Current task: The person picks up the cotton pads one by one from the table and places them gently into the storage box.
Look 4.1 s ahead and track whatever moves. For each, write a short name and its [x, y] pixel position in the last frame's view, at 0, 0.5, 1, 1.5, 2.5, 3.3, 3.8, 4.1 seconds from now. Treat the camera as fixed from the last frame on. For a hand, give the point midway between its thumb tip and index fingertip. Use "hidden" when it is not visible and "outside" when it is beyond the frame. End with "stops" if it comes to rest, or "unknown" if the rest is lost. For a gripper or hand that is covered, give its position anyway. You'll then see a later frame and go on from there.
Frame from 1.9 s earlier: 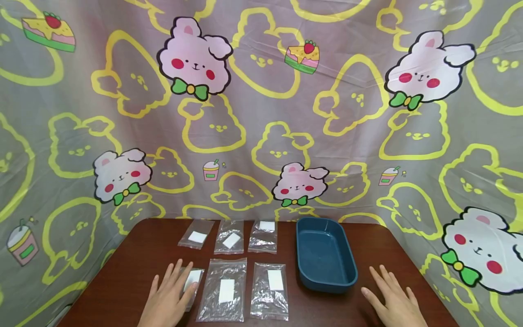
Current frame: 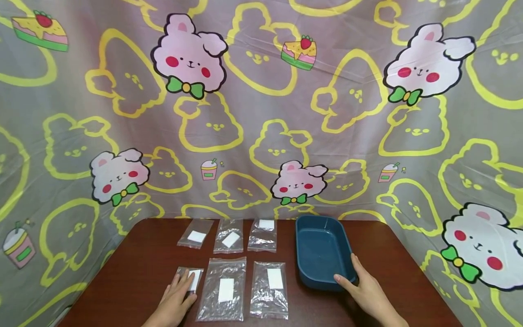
small clear bag with white cotton pad: [190, 280] [190, 280] [191, 279] [191, 277] [195, 262] [215, 254] [250, 249] [274, 243]
left hand: [194, 286] [194, 286] [193, 285] [192, 285] [196, 264] [217, 260] [251, 255] [276, 247]

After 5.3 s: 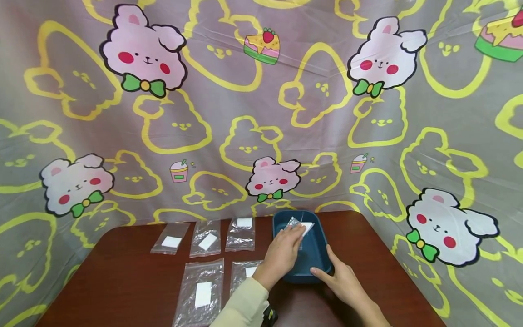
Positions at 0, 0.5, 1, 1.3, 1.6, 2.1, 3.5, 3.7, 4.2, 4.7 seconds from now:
small clear bag with white cotton pad: [301, 228] [304, 250] [296, 255] stops
left hand: [305, 234] [308, 238] [301, 242] [290, 249] [266, 254] [222, 268] [212, 286] stops

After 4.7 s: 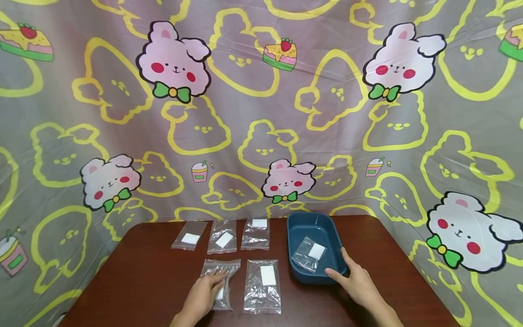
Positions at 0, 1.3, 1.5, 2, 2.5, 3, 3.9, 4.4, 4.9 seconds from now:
large clear bag with white cotton pad: [221, 282] [215, 271] [213, 268] [213, 267] [222, 267] [248, 263] [297, 248] [306, 245] [311, 245]
left hand: [226, 280] [219, 264] [217, 261] [215, 261] [224, 262] [251, 257] [300, 242] [310, 238] [316, 236]

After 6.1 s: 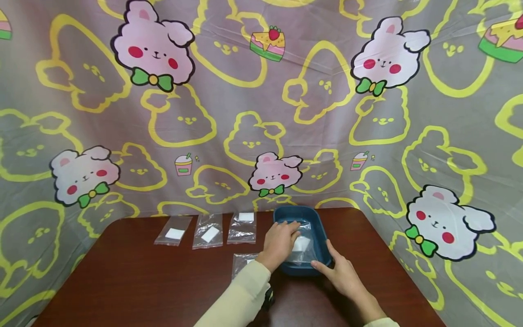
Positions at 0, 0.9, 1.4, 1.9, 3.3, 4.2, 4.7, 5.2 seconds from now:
medium clear bag with white cotton pad: [242, 267] [242, 267] [242, 267] [250, 287] [247, 282] [247, 284] [247, 283] [242, 274]
left hand: [301, 229] [269, 238] [254, 250] [261, 258] [258, 266] [257, 267] [255, 264] [250, 250]

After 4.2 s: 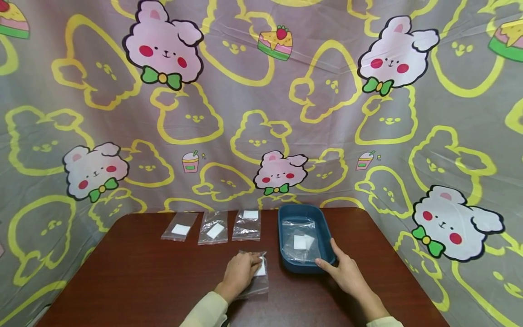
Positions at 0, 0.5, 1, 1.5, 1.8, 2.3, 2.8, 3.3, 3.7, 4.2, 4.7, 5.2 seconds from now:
medium clear bag with white cotton pad: [255, 274] [254, 271] [251, 260] [247, 248] [247, 247] [255, 246] [277, 245] [301, 241] [306, 239] [309, 239] [306, 243] [301, 243]
left hand: [261, 264] [260, 261] [255, 247] [251, 234] [250, 231] [259, 234] [282, 233] [306, 228] [312, 225] [315, 224] [315, 223] [307, 226]

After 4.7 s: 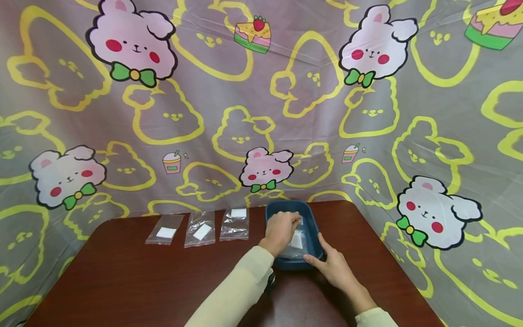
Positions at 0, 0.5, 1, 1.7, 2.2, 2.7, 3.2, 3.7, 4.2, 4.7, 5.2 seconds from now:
left hand: [302, 220] [293, 223] [271, 221] [222, 229] [191, 229] [174, 225] [168, 228] [166, 234] stops

